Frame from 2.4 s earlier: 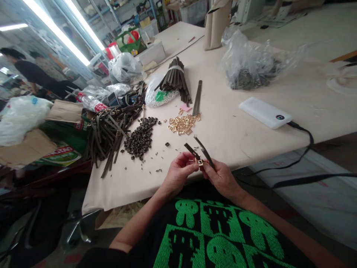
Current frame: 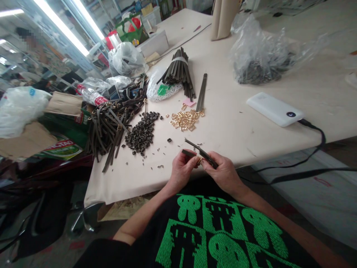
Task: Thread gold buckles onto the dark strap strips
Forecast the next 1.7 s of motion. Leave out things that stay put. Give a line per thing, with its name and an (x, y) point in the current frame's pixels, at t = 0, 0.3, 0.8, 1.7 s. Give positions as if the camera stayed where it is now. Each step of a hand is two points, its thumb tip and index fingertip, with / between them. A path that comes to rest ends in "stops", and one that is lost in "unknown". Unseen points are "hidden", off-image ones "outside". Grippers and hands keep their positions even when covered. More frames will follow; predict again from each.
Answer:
black thread snips: (202, 153) (208, 149) (212, 147) (208, 151)
left hand: (200, 156)/(196, 156) (198, 158)/(202, 154) (197, 160)/(205, 153) (201, 159)/(200, 159)
right hand: (202, 161)/(201, 165) (204, 158)/(209, 163) (206, 157)/(212, 164) (204, 162)/(209, 168)

